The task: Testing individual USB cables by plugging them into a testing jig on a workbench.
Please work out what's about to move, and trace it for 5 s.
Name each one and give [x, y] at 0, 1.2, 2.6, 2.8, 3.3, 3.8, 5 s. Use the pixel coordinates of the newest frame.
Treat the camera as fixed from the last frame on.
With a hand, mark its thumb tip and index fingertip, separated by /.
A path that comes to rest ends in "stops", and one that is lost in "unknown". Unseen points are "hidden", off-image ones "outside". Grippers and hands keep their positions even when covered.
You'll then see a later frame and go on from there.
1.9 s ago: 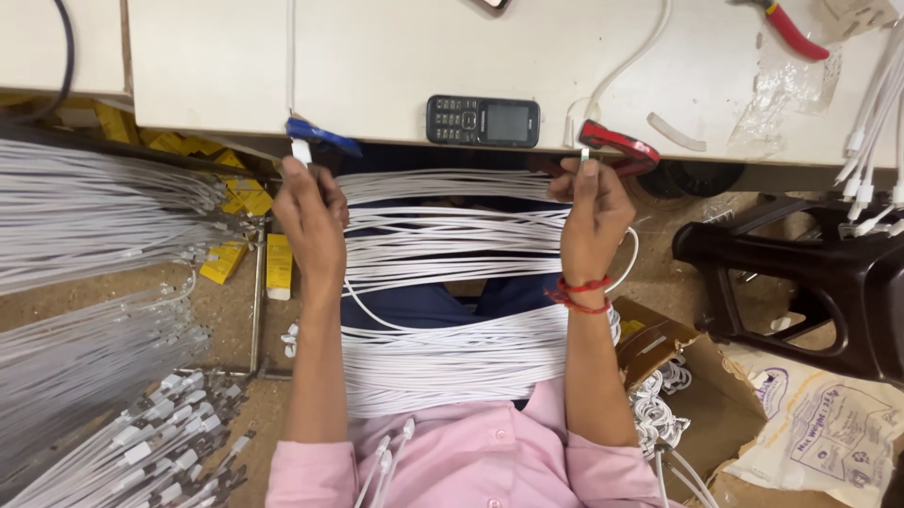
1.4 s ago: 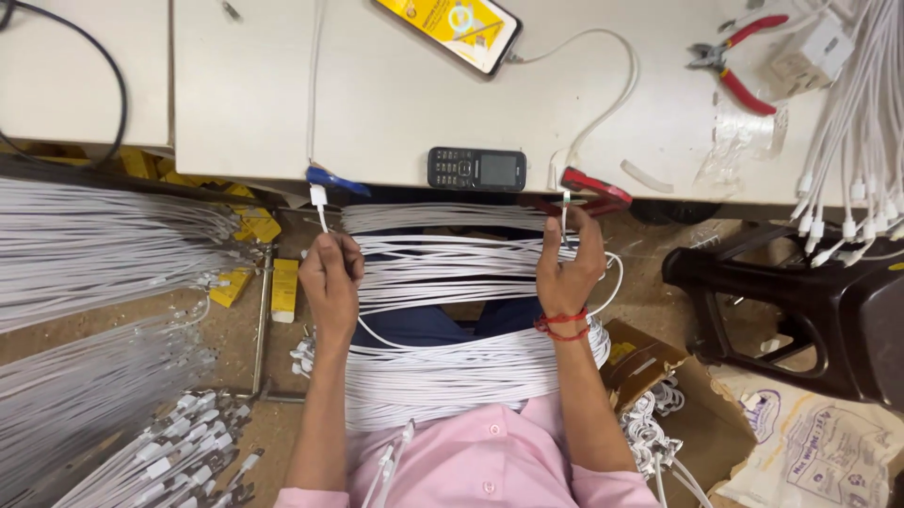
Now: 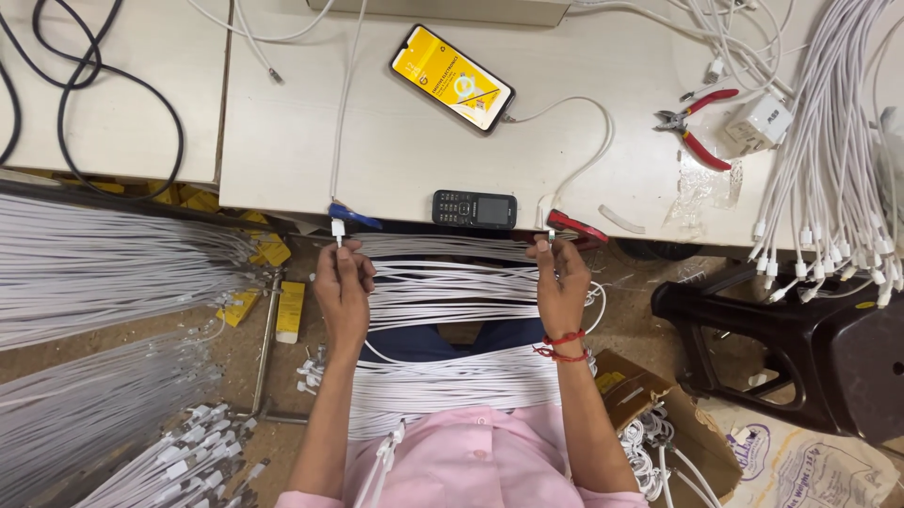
left hand: [345, 248]/[361, 248] [334, 233]/[358, 242] [341, 224]/[360, 242] [341, 280]/[357, 295] [148, 364]/[225, 335] outside [413, 351]/[423, 367]
right hand: [543, 243]/[538, 240] [551, 240]/[536, 249] [590, 275]/[585, 267] [624, 281]/[620, 275] [891, 325]/[829, 332] outside/[834, 388] [474, 374]/[475, 360]

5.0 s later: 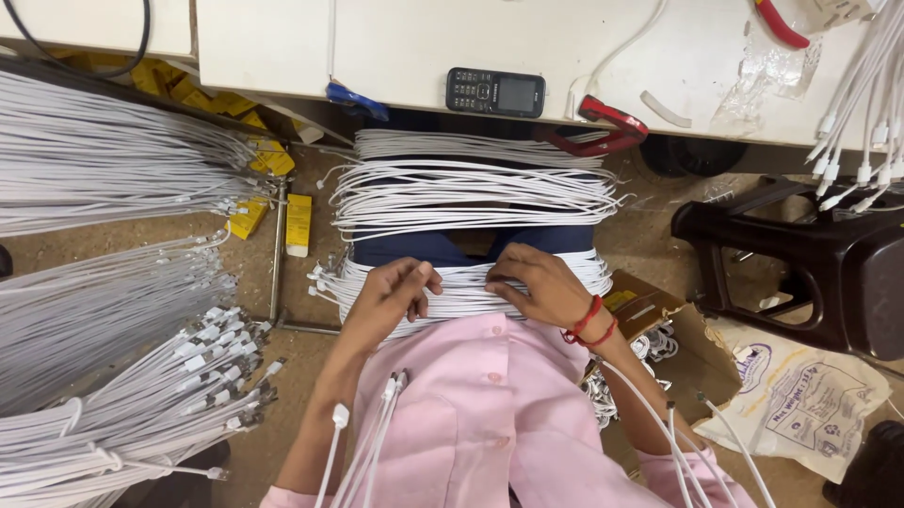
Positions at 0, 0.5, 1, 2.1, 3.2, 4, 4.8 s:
white USB cable: [473, 286] [467, 274] [465, 258] [547, 283] [486, 289] stops
left hand: [426, 267]/[436, 285] [397, 257]/[426, 258] [250, 253]/[275, 246] [348, 167]/[358, 168] [358, 117]/[369, 119] [357, 112]/[368, 127] [359, 110]/[368, 133]
right hand: [491, 292]/[491, 278] [489, 281]/[496, 271] [655, 256]/[662, 245] outside/[899, 217] [583, 177]/[573, 183] [590, 142]/[581, 149] [595, 136]/[583, 140]

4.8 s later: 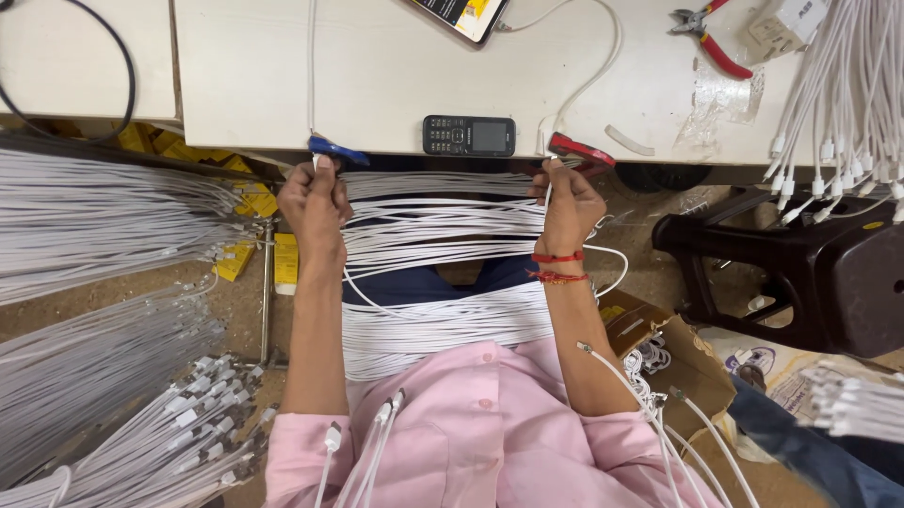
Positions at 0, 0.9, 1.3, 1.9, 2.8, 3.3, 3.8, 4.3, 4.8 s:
white USB cable: [459, 319] [452, 318] [451, 319] [451, 320] [452, 319] [447, 319] [445, 309] [453, 309] [457, 247]
left hand: [327, 156]/[337, 177] [321, 159]/[341, 185] [322, 160]/[341, 184] [322, 161]/[342, 185] [321, 159]/[339, 183] [318, 159]/[337, 183] [319, 188]/[339, 212] [125, 241]/[180, 234] [20, 310]/[82, 271]
right hand: [554, 164]/[544, 168] [556, 161]/[537, 171] [557, 163]/[538, 173] [553, 165]/[534, 173] [552, 164]/[533, 173] [548, 164]/[533, 177] [565, 202]/[548, 209] [778, 188]/[751, 189] [847, 233]/[816, 219]

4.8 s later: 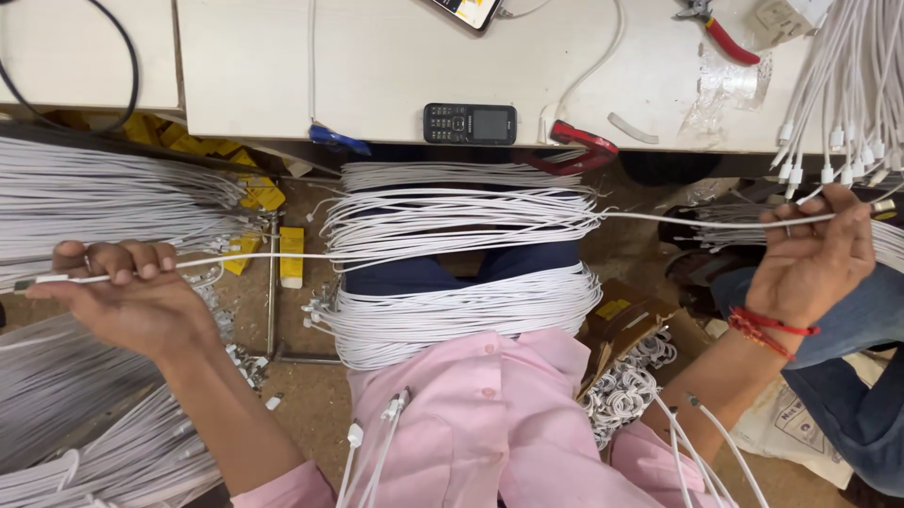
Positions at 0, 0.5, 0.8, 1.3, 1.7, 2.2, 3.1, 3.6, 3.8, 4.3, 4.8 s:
white USB cable: hidden hidden hidden [479, 308] [457, 307] [457, 292] [489, 295] [473, 311] [463, 309] stops
left hand: [29, 299]/[88, 260] [169, 306]/[200, 271] [264, 273]/[285, 269] [335, 245]/[339, 236] [389, 291]/[425, 297] [283, 311]/[306, 305] [245, 248]/[266, 240] [320, 180]/[343, 187] [320, 167]/[351, 178] [317, 154]/[349, 168] [310, 149]/[343, 163]
right hand: [860, 214]/[827, 201] [728, 228]/[717, 219] [648, 224]/[640, 227] [482, 315]/[482, 306] [470, 313]/[478, 300] [606, 274]/[606, 266] [777, 233]/[758, 224] [614, 230]/[607, 217] [555, 238]/[550, 227] [545, 230]/[541, 220] [556, 195]/[552, 196]

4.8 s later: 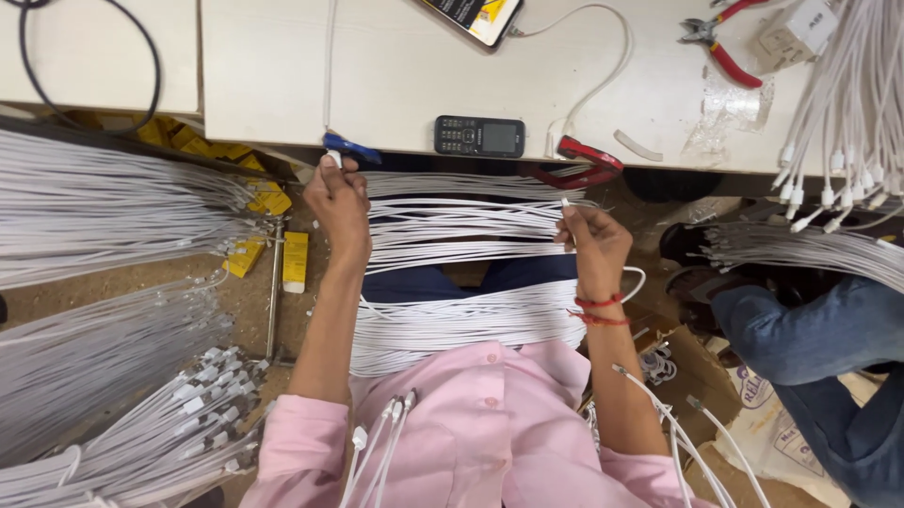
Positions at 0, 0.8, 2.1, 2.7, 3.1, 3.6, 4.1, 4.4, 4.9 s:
right hand: [568, 212]/[564, 212] [568, 169]/[560, 181] [565, 163]/[560, 175] stops

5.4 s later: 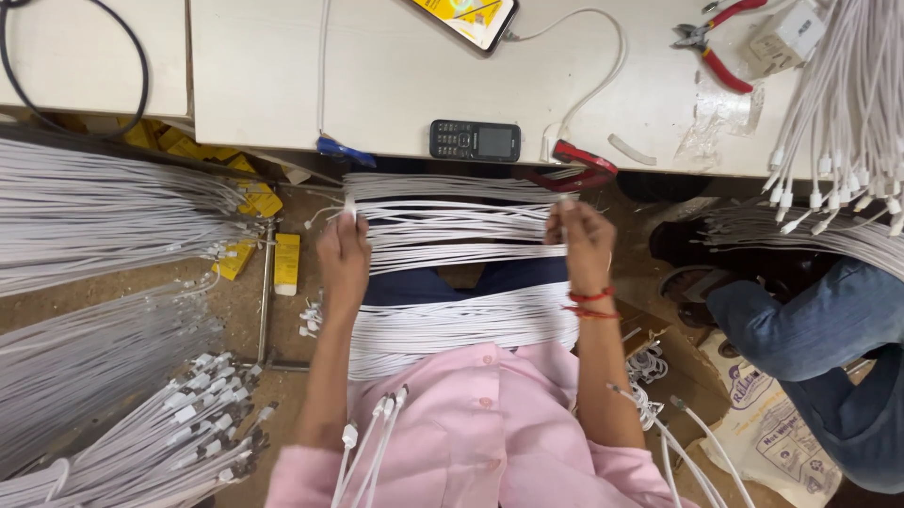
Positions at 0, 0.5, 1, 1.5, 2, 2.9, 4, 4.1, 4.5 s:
white USB cable: [459, 322] [459, 266] [461, 240] hidden hidden hidden hidden hidden hidden
white USB cable: hidden hidden hidden hidden [482, 310] [445, 282] [460, 221] [445, 193] [426, 200]
left hand: [333, 213]/[359, 233] [18, 283]/[75, 254] [228, 290]/[244, 283] [284, 258]/[278, 254] [391, 271]/[405, 274] [219, 283]/[242, 279] [324, 212]/[333, 208] [340, 207]/[342, 204] [346, 189]/[353, 188]
right hand: [567, 201]/[553, 211] [884, 211]/[862, 200] [722, 250]/[695, 242] [526, 285]/[523, 277] [480, 314]/[482, 307] [639, 261]/[658, 263] [715, 232]/[697, 220] [699, 227]/[698, 202] [597, 278]/[574, 265]

